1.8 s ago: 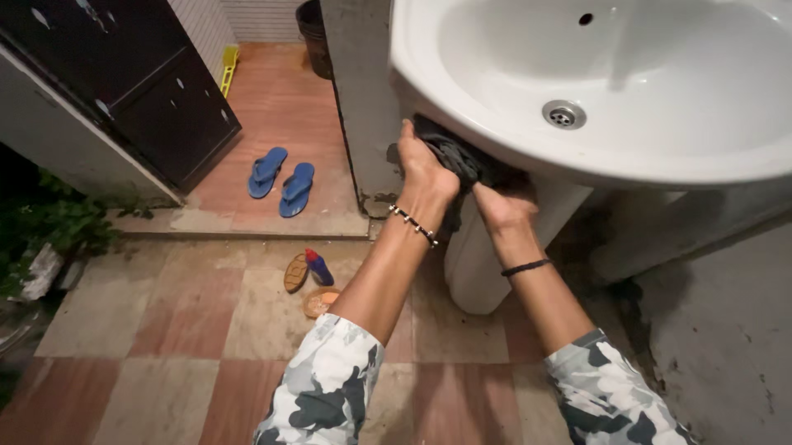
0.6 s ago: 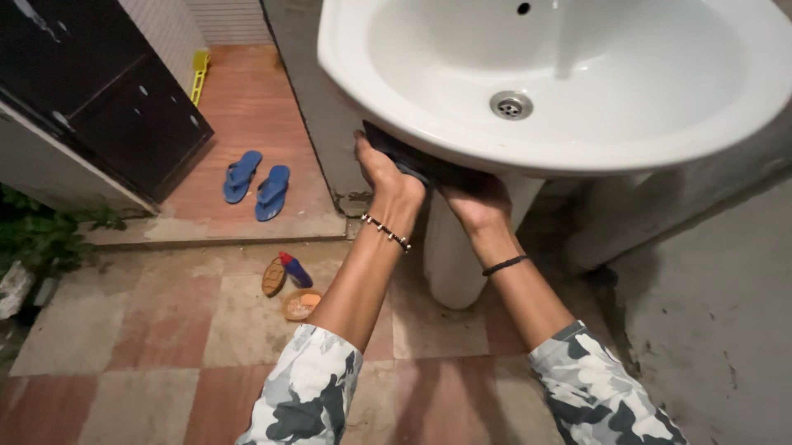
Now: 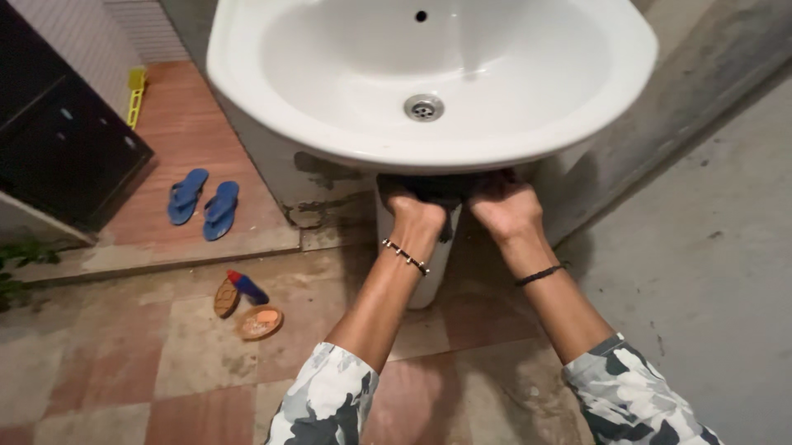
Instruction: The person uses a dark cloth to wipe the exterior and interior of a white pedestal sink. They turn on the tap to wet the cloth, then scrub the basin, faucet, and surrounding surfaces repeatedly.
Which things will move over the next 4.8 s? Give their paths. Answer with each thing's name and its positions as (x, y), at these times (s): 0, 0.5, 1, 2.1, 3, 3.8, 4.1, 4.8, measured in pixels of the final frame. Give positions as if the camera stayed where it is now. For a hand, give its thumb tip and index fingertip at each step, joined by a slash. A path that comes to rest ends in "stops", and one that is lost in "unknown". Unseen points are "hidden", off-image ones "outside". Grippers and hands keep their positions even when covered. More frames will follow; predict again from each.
dark grey cloth: (439, 190) (480, 189) (549, 173) (518, 203) (493, 230) (471, 214) (467, 204) (458, 205)
left hand: (388, 156)/(409, 136) (423, 168)/(438, 146) (490, 160)/(509, 145) (491, 169)/(491, 164) (492, 184)/(498, 195) (464, 168)/(471, 168) (469, 183)/(467, 185) (442, 198)/(435, 197)
right hand: (503, 167)/(491, 148) (543, 160)/(528, 139) (619, 159)/(590, 131) (568, 193)/(548, 177) (560, 147)/(531, 144) (501, 192)/(496, 201) (508, 182)/(503, 189) (510, 181)/(506, 185)

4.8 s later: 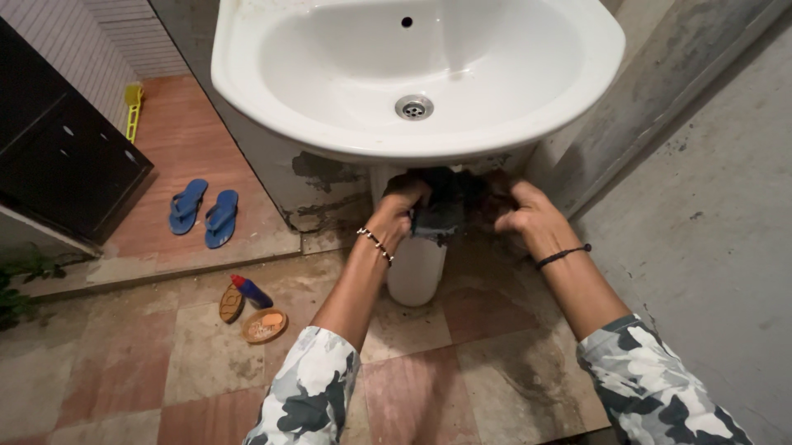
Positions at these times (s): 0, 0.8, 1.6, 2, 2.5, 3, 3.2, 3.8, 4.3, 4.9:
dark grey cloth: (443, 200) (441, 209) (448, 202) (439, 202) (446, 204) (466, 211) (449, 218) (432, 220) (455, 230) (440, 214)
left hand: (427, 195)/(420, 194) (401, 213)/(406, 212) (432, 181)/(427, 179) (357, 187)/(368, 183) (414, 199)/(395, 183) (425, 201)/(436, 196) (412, 188)/(415, 183) (393, 166)/(398, 162) (403, 179)/(396, 193) (392, 196)/(396, 188)
right hand: (491, 175)/(488, 179) (490, 186)/(485, 186) (490, 178)/(485, 170) (522, 171)/(520, 170) (505, 156)/(500, 154) (498, 158)/(493, 154) (496, 159)/(494, 157) (487, 200)/(510, 209) (488, 159)/(467, 165) (487, 204)/(474, 196)

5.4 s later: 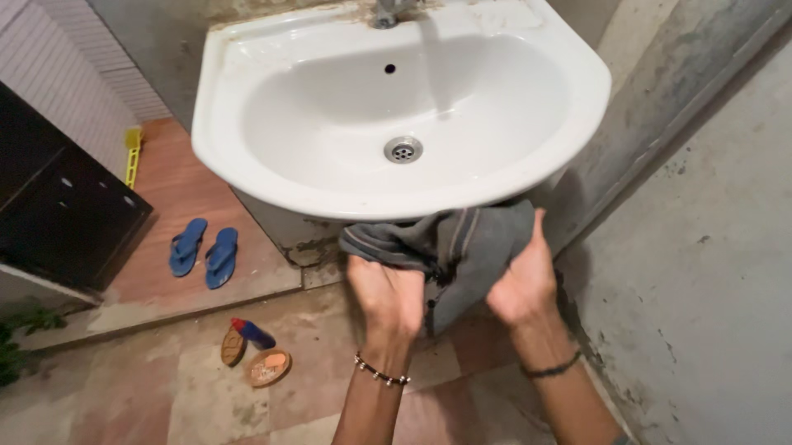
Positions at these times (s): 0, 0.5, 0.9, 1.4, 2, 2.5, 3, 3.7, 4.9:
dark grey cloth: (448, 253) (414, 251) (443, 247) (421, 256) (423, 226) (426, 216) (424, 252) (422, 263) (426, 217)
left hand: (354, 230)/(374, 196) (320, 220)/(341, 192) (357, 216)/(377, 195) (372, 237)/(380, 220) (400, 223)/(396, 205) (440, 226)/(431, 203) (454, 260)/(454, 235) (452, 271)/(457, 253) (389, 211)/(375, 202)
right hand: (522, 213)/(476, 198) (458, 204)/(430, 196) (482, 207)/(464, 199) (463, 236)/(445, 228) (448, 227)/(452, 218) (442, 245)/(443, 233) (449, 273)/(455, 258) (435, 291)/(447, 271) (431, 220)/(452, 207)

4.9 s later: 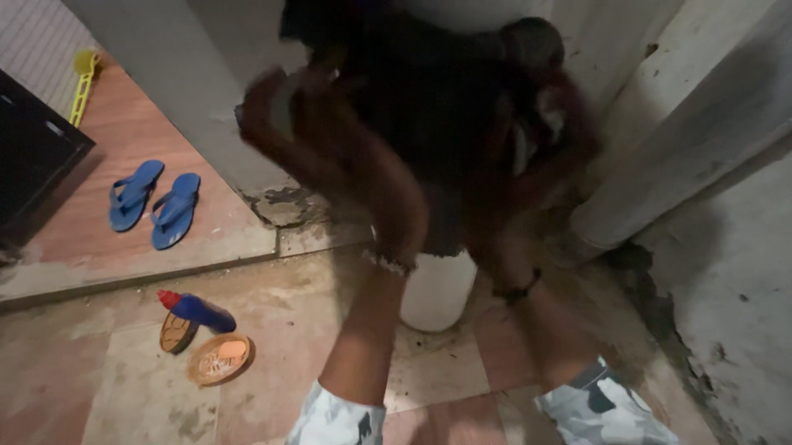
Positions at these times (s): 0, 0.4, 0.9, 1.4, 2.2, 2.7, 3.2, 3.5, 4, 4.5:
dark grey cloth: (427, 111) (452, 108) (458, 123) (431, 216) (423, 232) (443, 127) (411, 171) (390, 237) (404, 272) (413, 306)
left hand: (333, 84)/(297, 61) (457, 79)/(423, 18) (460, 141)/(432, 83) (428, 240)/(397, 212) (429, 248)/(383, 210) (410, 86)/(342, 31) (358, 133)/(314, 103) (360, 203)/(320, 192) (384, 263)/(351, 253) (393, 294)/(367, 283)
right hand: (440, 128)/(494, 88) (461, 116)/(533, 57) (467, 157)/(513, 95) (450, 269)/(462, 242) (441, 279)/(436, 251) (392, 123)/(392, 55) (321, 183)/(309, 134) (334, 243)/(318, 199) (382, 295)/(357, 274) (389, 328)/(364, 314)

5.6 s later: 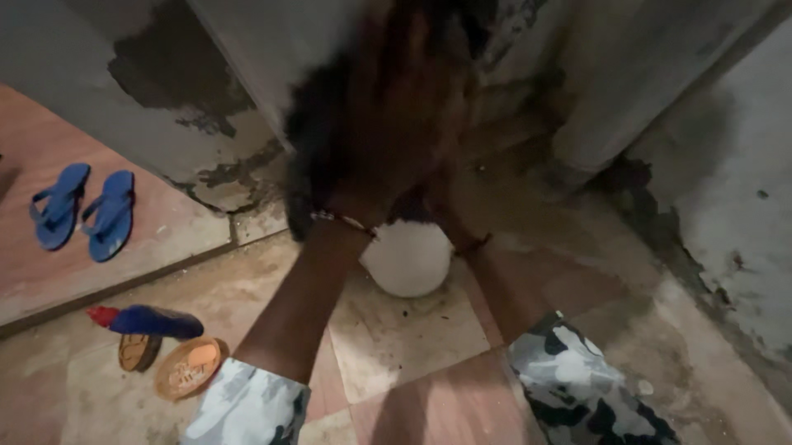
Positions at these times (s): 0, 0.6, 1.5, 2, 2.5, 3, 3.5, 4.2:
dark grey cloth: (365, 124) (410, 244) (370, 115) hidden hidden hidden hidden hidden
left hand: (460, 92)/(458, 42) (450, 251)/(459, 218) (347, 96)/(346, 46) unknown
right hand: (384, 204)/(387, 171) (400, 273)/(405, 246) (367, 51)/outside unknown

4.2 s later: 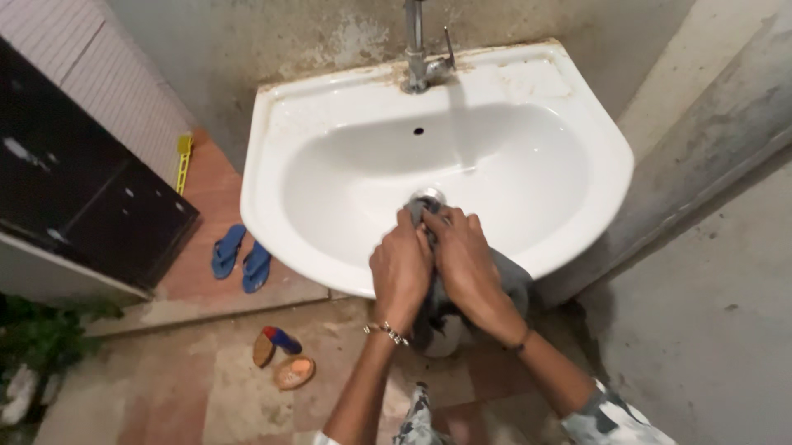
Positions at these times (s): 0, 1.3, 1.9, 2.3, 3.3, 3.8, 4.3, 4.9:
dark grey cloth: (458, 278) (450, 252) (486, 251) (396, 226) (432, 188) (445, 148) (423, 88) (437, 98)
chrome tap lever: (449, 49) (449, 49) (449, 49) (449, 49) (449, 49) (449, 49) (436, 46) (449, 73)
left hand: (421, 228)/(410, 223) (431, 219)/(428, 217) (460, 238)/(450, 211) (361, 223)/(358, 199) (432, 209)/(413, 180) (432, 117)/(417, 116) (423, 63)/(414, 54) (422, 81)/(430, 62)
right hand: (443, 243)/(426, 212) (445, 234)/(440, 227) (476, 218)/(470, 209) (376, 247)/(376, 233) (441, 209)/(423, 187) (446, 64)/(445, 57) (438, 24)/(432, 25) (450, 76)/(447, 82)

